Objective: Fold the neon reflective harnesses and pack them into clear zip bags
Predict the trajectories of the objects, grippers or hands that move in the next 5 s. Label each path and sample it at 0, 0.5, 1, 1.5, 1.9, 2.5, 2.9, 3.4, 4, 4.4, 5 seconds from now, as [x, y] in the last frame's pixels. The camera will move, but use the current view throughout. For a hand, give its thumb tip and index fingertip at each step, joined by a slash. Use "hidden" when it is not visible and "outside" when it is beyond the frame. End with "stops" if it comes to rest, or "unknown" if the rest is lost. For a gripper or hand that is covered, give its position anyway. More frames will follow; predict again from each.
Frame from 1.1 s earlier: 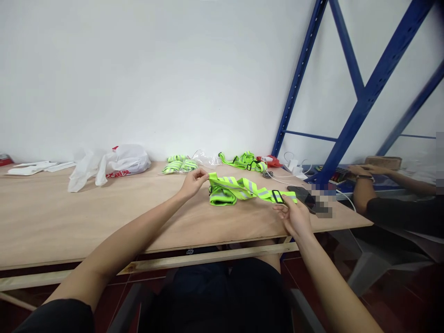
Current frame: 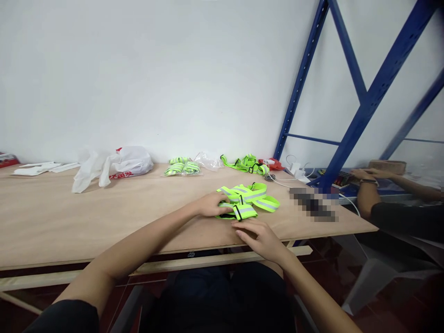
neon reflective harness: [246, 201] [247, 202] [248, 203] [246, 203] [248, 205] [251, 207] [248, 206] [238, 203] [232, 200] [235, 202] [248, 212]
left hand: [233, 209]/[231, 207] [236, 220]/[231, 205] [230, 207]/[231, 204] [228, 202]/[232, 200] [238, 214]/[235, 204] [229, 220]/[237, 208] [224, 215]/[235, 202] [208, 197]/[216, 191] [196, 190]/[203, 184] [222, 215]/[226, 186] [237, 217]/[246, 200]
right hand: [238, 230]/[231, 226] [244, 221]/[239, 217] [244, 220]/[241, 222] [249, 218]/[246, 216] [245, 223]/[240, 216] [247, 228]/[244, 223] [253, 225]/[249, 219] [257, 218]/[254, 213] [282, 206]/[283, 202] [254, 215]/[250, 206] [243, 217]/[244, 203]

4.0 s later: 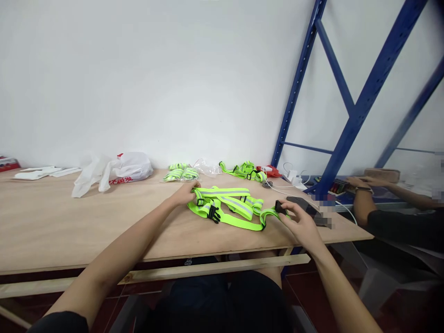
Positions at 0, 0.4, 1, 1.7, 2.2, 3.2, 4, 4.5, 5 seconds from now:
neon reflective harness: [230, 206] [233, 208] [245, 218] [224, 216] [216, 207] [240, 155] [244, 166] stops
neon reflective harness: hidden hidden hidden hidden hidden [187, 172] [189, 172] [190, 172] [205, 194]
clear zip bag: hidden hidden hidden hidden hidden [188, 173] [190, 173] [191, 173] [206, 196]
left hand: [195, 196]/[201, 190] [220, 221]/[224, 192] [234, 223]/[243, 206] [233, 212]/[235, 199] [218, 202]/[226, 194] [189, 184]/[194, 176] [189, 179]/[191, 180] [193, 182]/[192, 177] [208, 196]/[208, 201]
right hand: [278, 213]/[280, 209] [251, 221]/[247, 213] [241, 223]/[241, 210] [226, 233]/[221, 206] [211, 221]/[217, 192] [234, 156]/[248, 141] [248, 180]/[247, 171] [233, 217]/[226, 209] [225, 219]/[221, 218]

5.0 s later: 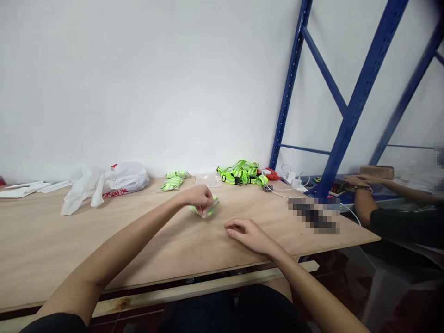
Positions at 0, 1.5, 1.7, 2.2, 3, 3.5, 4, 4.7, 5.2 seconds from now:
neon reflective harness: [205, 204] [219, 222] [216, 220] [219, 221] [229, 207] [249, 213] [255, 223] [237, 225] [250, 223]
clear zip bag: [206, 206] [226, 227] [218, 221] [221, 224] [232, 207] [218, 208] [198, 181] stops
left hand: [208, 206]/[208, 211] [227, 225]/[226, 228] [236, 234]/[235, 238] [234, 227]/[235, 231] [215, 196]/[212, 185] [205, 191]/[204, 196] [205, 176]/[194, 167] [226, 222]/[231, 216] [223, 224]/[230, 217]
right hand: [228, 230]/[223, 230] [239, 233]/[241, 233] [234, 238]/[228, 230] [232, 232]/[224, 222] [238, 211]/[233, 204] [259, 213]/[257, 213] [265, 219]/[261, 216] [251, 231]/[246, 221] [267, 215]/[263, 213]

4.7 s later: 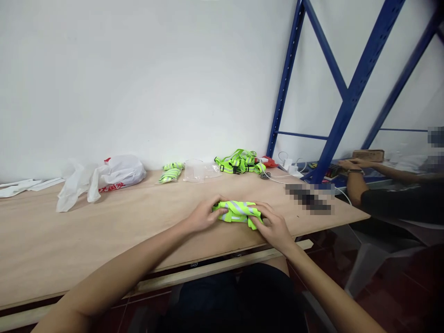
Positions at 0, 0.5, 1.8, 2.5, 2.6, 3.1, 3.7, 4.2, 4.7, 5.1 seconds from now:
neon reflective harness: [238, 212] [251, 209] [227, 208] [235, 202] [235, 204] [239, 202] [240, 206] [240, 211] stops
left hand: [228, 209]/[231, 203] [225, 212]/[231, 204] [209, 206]/[215, 196] [226, 203]/[220, 191] [229, 207]/[223, 194] [225, 210]/[225, 193] [223, 217]/[228, 213] [226, 209]/[227, 203] [219, 207]/[217, 207] [216, 194]/[214, 196]
right hand: [252, 216]/[247, 208] [267, 201]/[263, 199] [236, 222]/[229, 218] [228, 210]/[228, 212] [232, 207]/[233, 214] [229, 211]/[236, 225] [231, 216]/[227, 200] [237, 213]/[233, 204] [242, 212]/[236, 201] [241, 213]/[235, 201]

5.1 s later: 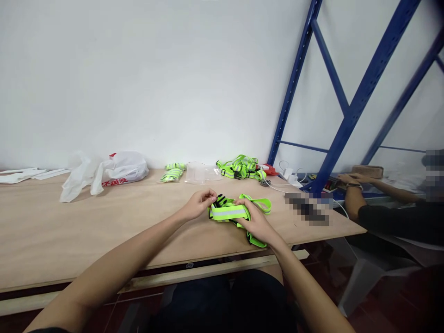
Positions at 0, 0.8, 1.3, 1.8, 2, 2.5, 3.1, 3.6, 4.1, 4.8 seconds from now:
neon reflective harness: [239, 214] [235, 204] [238, 210] [230, 209] [227, 209] [218, 211] [226, 228] [237, 166] stops
neon reflective harness: [172, 174] [172, 174] [172, 174] [172, 174] [172, 174] [172, 174] [172, 174] [170, 174] [174, 180] [204, 219]
clear zip bag: [171, 176] [171, 176] [171, 176] [171, 176] [171, 176] [171, 176] [171, 176] [170, 176] [174, 182] [206, 220]
left hand: [218, 196]/[216, 198] [193, 176]/[192, 180] [210, 195]/[211, 189] [227, 221]/[229, 196] [222, 209]/[227, 194] [216, 198]/[219, 196] [199, 207]/[206, 197] [176, 187]/[176, 187] [172, 185]/[174, 187] [212, 215]/[209, 221]
right hand: [241, 217]/[236, 204] [259, 213]/[253, 201] [253, 236]/[250, 199] [218, 214]/[218, 194] [227, 205]/[226, 193] [215, 233]/[215, 203] [222, 224]/[214, 203] [234, 189]/[232, 170] [241, 219]/[238, 212] [233, 229]/[234, 234]

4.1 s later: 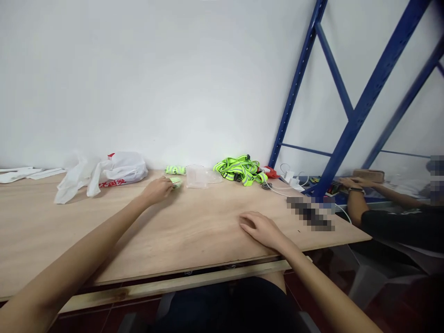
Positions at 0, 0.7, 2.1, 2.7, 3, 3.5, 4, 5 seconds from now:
neon reflective harness: [173, 182] [205, 226] [237, 223] [253, 219] [260, 218] [266, 215] [248, 221] [243, 223]
clear zip bag: [173, 184] [207, 226] [239, 224] [250, 217] [240, 214] [182, 174] [190, 194] [190, 194]
left hand: [172, 187]/[173, 189] [213, 221]/[209, 227] [227, 208]/[228, 205] [233, 209]/[234, 208] [225, 197]/[220, 204] [180, 171]/[174, 175] [222, 196]/[223, 178] [206, 172]/[204, 176]
right hand: [243, 224]/[239, 216] [235, 235]/[236, 241] [252, 235]/[241, 213] [262, 221]/[257, 222] [266, 218]/[262, 221] [274, 213]/[266, 215] [260, 214]/[254, 211] [292, 201]/[289, 208]

